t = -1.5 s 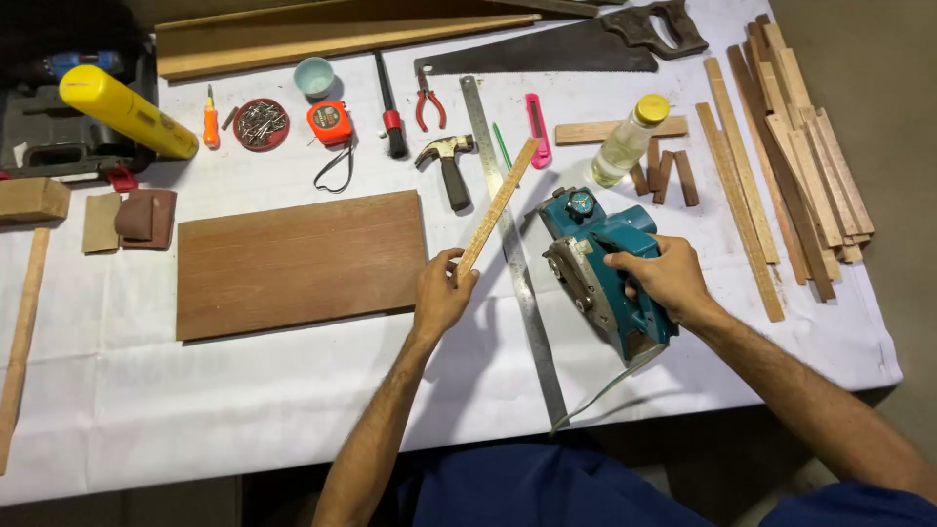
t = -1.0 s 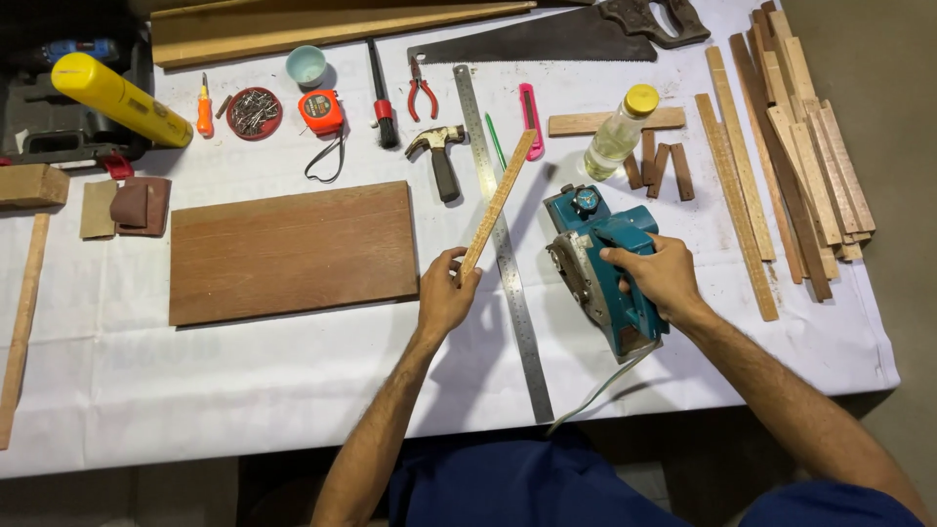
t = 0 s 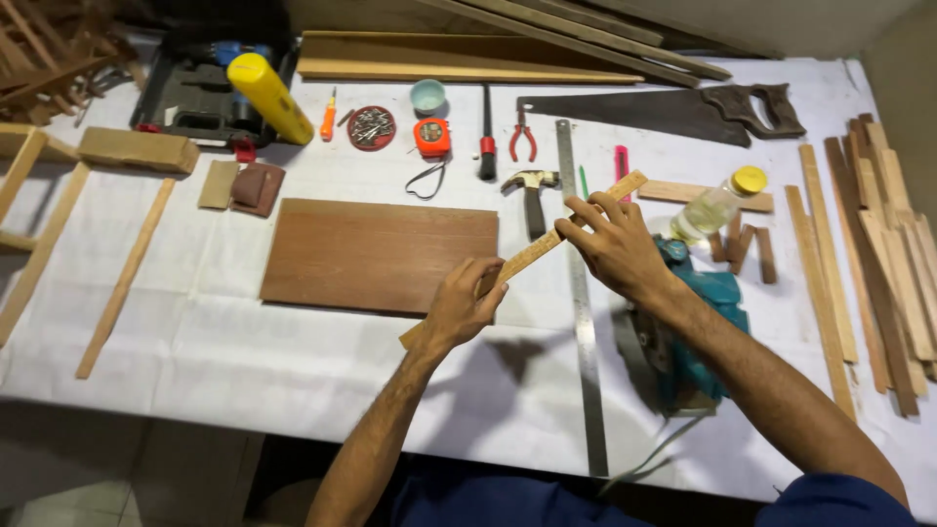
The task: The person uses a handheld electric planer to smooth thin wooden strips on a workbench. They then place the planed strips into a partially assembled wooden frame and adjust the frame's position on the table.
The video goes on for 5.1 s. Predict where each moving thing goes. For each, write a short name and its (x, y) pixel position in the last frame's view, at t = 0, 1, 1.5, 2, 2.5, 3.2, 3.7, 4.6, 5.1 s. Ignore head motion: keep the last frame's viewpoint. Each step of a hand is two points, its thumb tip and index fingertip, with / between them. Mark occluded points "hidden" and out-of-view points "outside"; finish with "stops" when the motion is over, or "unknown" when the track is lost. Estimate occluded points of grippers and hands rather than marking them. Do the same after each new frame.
thin wooden strip: (523, 259) (144, 268) (111, 269) (117, 271) (121, 270) (97, 296) stops
left hand: (502, 283)/(498, 261) (169, 290)/(158, 277) (134, 286)/(117, 272) (154, 289)/(132, 275) (152, 287)/(129, 274) (205, 232)/(183, 207) (363, 201)/(353, 169) (817, 290)/(830, 269) (805, 291)/(812, 270)
right hand: (577, 238)/(562, 224) (216, 222)/(199, 219) (183, 215)/(165, 219) (190, 229)/(165, 225) (193, 230)/(165, 222) (238, 192)/(197, 168) (398, 193)/(362, 157) (889, 307)/(892, 282) (844, 300)/(854, 303)

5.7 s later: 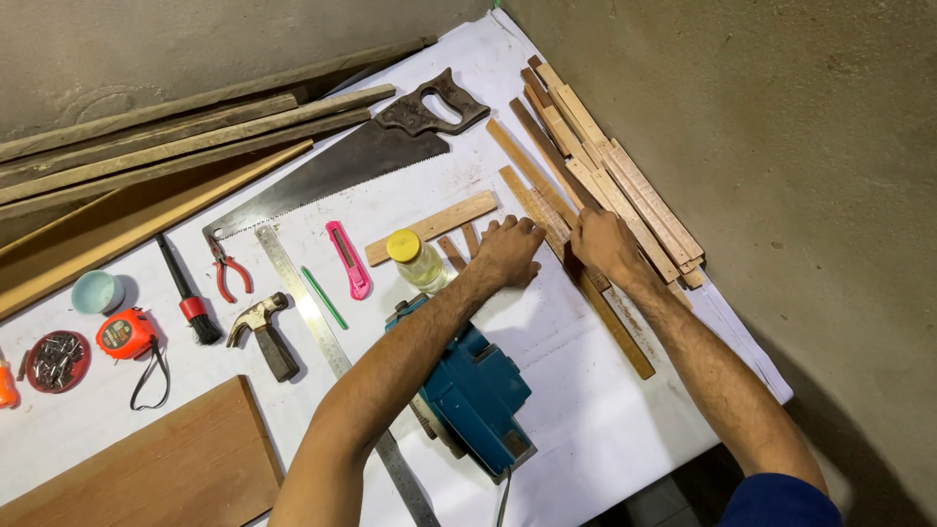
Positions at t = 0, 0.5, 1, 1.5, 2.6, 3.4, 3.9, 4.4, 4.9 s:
teal electric planer: (466, 389) (466, 389) (466, 389) (466, 389) (466, 389) (466, 389) (455, 401) (449, 406) (359, 442)
thin wooden strip: (553, 202) (535, 179) (371, 269) (82, 460) (146, 479) (118, 513) stops
left hand: (535, 272)/(539, 233) (549, 245)/(569, 210) (422, 322)/(432, 304) (134, 486)/(111, 478) (137, 497)/(131, 485) (270, 466)/(265, 443) (391, 438)/(391, 407) (322, 455)/(319, 432) (167, 491)/(165, 482)
right hand: (579, 229)/(585, 221) (595, 229)/(597, 229) (472, 330)/(470, 302) (173, 482)/(157, 450) (170, 485)/(161, 461) (313, 446)/(297, 419) (412, 434)/(421, 417) (402, 440)/(413, 427) (302, 506)/(311, 459)

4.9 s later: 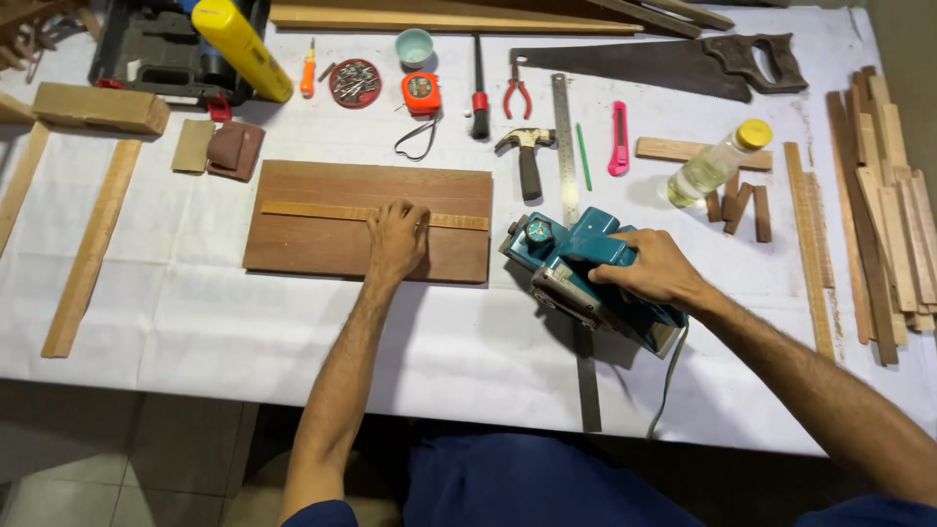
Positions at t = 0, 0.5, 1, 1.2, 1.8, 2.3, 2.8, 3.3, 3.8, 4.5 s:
teal electric planer: (590, 278) (531, 250) (509, 242) (504, 239) (457, 228) (410, 222) (369, 210) (346, 204) (350, 200) (542, 249)
left hand: (425, 221)/(424, 214) (423, 226)/(427, 222) (407, 221)/(414, 213) (373, 213)/(373, 204) (333, 214)/(305, 201) (275, 203)/(271, 186) (257, 204)/(259, 186) (247, 210)/(247, 193) (268, 224)/(265, 217) (400, 227)/(402, 211)
right hand: (598, 277)/(599, 254) (544, 252)/(545, 224) (520, 237)/(522, 220) (513, 234)/(516, 222) (460, 222)/(466, 212) (404, 209)/(411, 198) (359, 197)/(369, 188) (332, 189)/(342, 182) (332, 193)/(344, 188) (536, 246)/(549, 237)

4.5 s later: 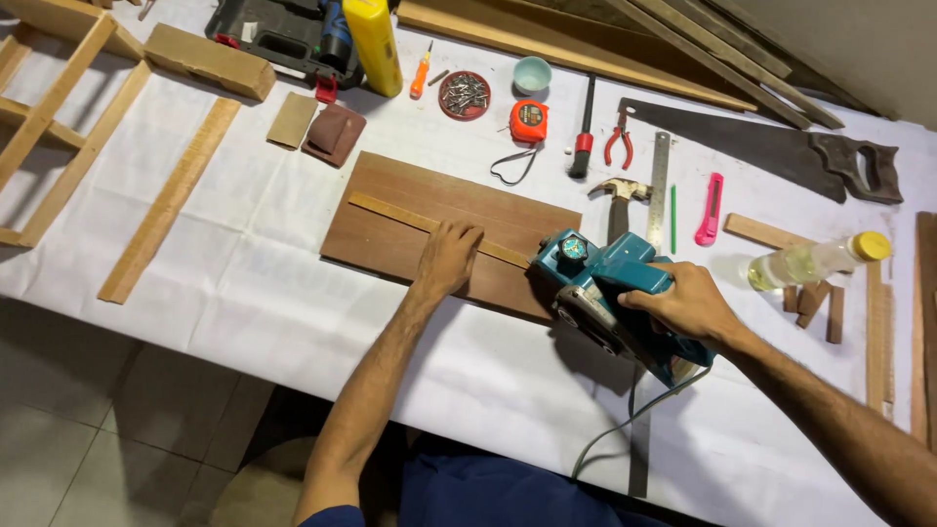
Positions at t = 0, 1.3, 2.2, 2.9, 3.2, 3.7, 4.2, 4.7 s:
teal electric planer: (618, 302) (597, 282) (564, 267) (507, 252) (473, 243) (424, 230) (398, 219) (419, 219)
thin wooden strip: (454, 234) (470, 236) (469, 238) (454, 238) (446, 235) (428, 238) stops
left hand: (475, 247)/(480, 232) (487, 247)/(490, 240) (425, 230)/(415, 210) (365, 221)/(357, 188) (359, 222)/(359, 190) (345, 216)/(345, 188) (322, 207)/(325, 182) (341, 215)/(341, 198)
right hand: (623, 301)/(632, 294) (613, 286)/(610, 268) (584, 272)/(586, 259) (523, 253)/(530, 233) (488, 242)/(497, 226) (435, 230)/(443, 212) (403, 214)/(415, 198) (420, 213)/(429, 204)

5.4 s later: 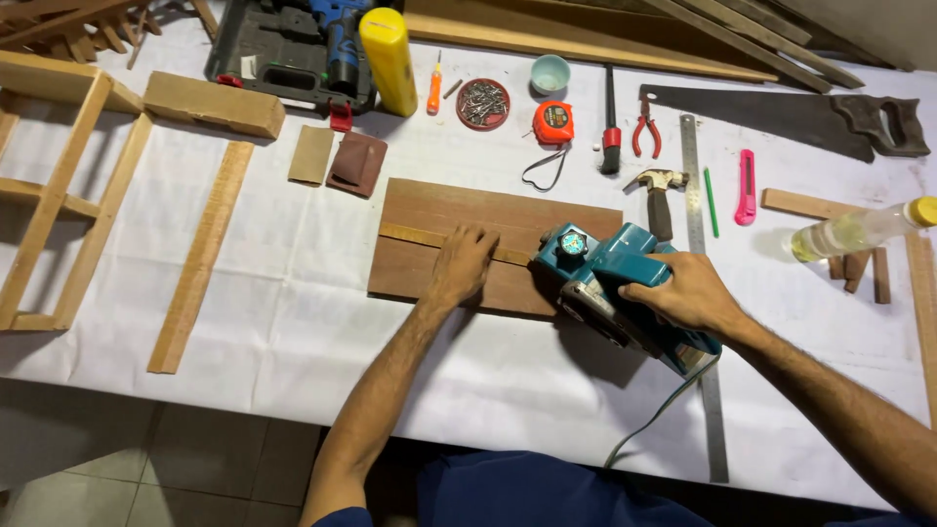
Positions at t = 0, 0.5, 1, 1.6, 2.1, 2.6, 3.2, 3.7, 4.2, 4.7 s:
teal electric planer: (624, 293) (699, 311) (691, 311) (644, 292) (636, 286) (588, 270) (515, 254) (460, 240) (426, 230) (428, 228)
thin wooden strip: (488, 250) (513, 257) (528, 257) (525, 257) (523, 257) (507, 252) (503, 258) (497, 255) (482, 251) (490, 252)
left hand: (488, 254)/(494, 240) (517, 269)/(504, 263) (532, 278)/(529, 266) (525, 272)/(527, 266) (527, 265)/(530, 254) (441, 242)/(414, 222) (388, 221)/(387, 212) (371, 224)/(374, 210) (353, 236)/(349, 220) (356, 248)/(351, 238)
right hand: (626, 294)/(630, 280) (710, 315)/(706, 296) (706, 313)/(696, 295) (660, 291)/(650, 271) (657, 288)/(646, 267) (605, 268)/(600, 250) (527, 255)/(528, 233) (469, 238)/(471, 218) (425, 223)/(439, 220) (422, 221)/(433, 215)

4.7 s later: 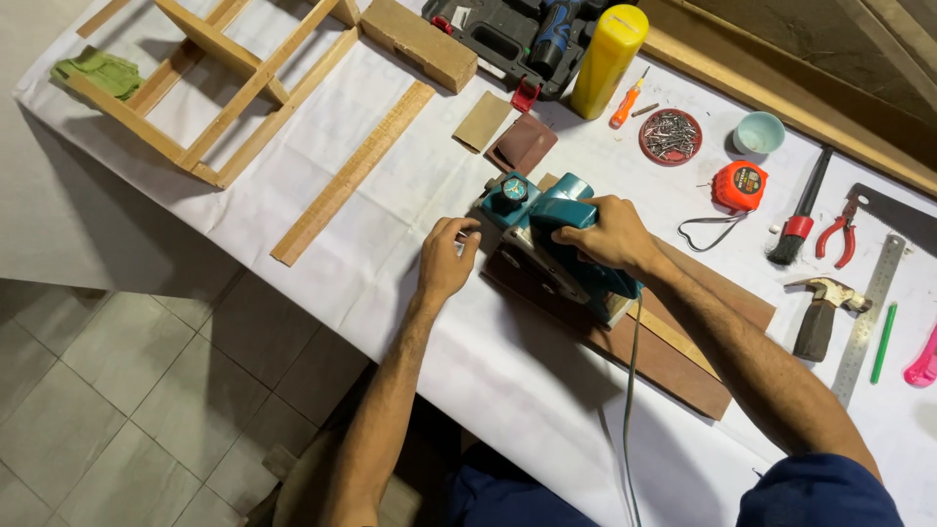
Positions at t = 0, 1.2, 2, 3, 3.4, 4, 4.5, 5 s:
teal electric planer: (559, 244) (825, 445) (748, 388) (698, 351) (646, 329) (608, 296) (579, 271) (604, 284)
thin wooden strip: (615, 293) (625, 301) (617, 295) (620, 298) (610, 299) (622, 310) (625, 305) (630, 323)
left hand: (477, 237)/(476, 225) (628, 307)/(633, 305) (621, 300)/(628, 296) (527, 231)/(517, 208) (524, 237)/(521, 220) (516, 230)/(525, 219) (502, 222)/(512, 207) (540, 281)/(542, 274)
right hand: (557, 237)/(568, 234) (847, 463)/(839, 423) (768, 399)/(762, 364) (723, 367)/(723, 334) (664, 339)/(667, 314) (623, 305)/(629, 282) (588, 269)/(593, 252) (608, 281)/(615, 263)

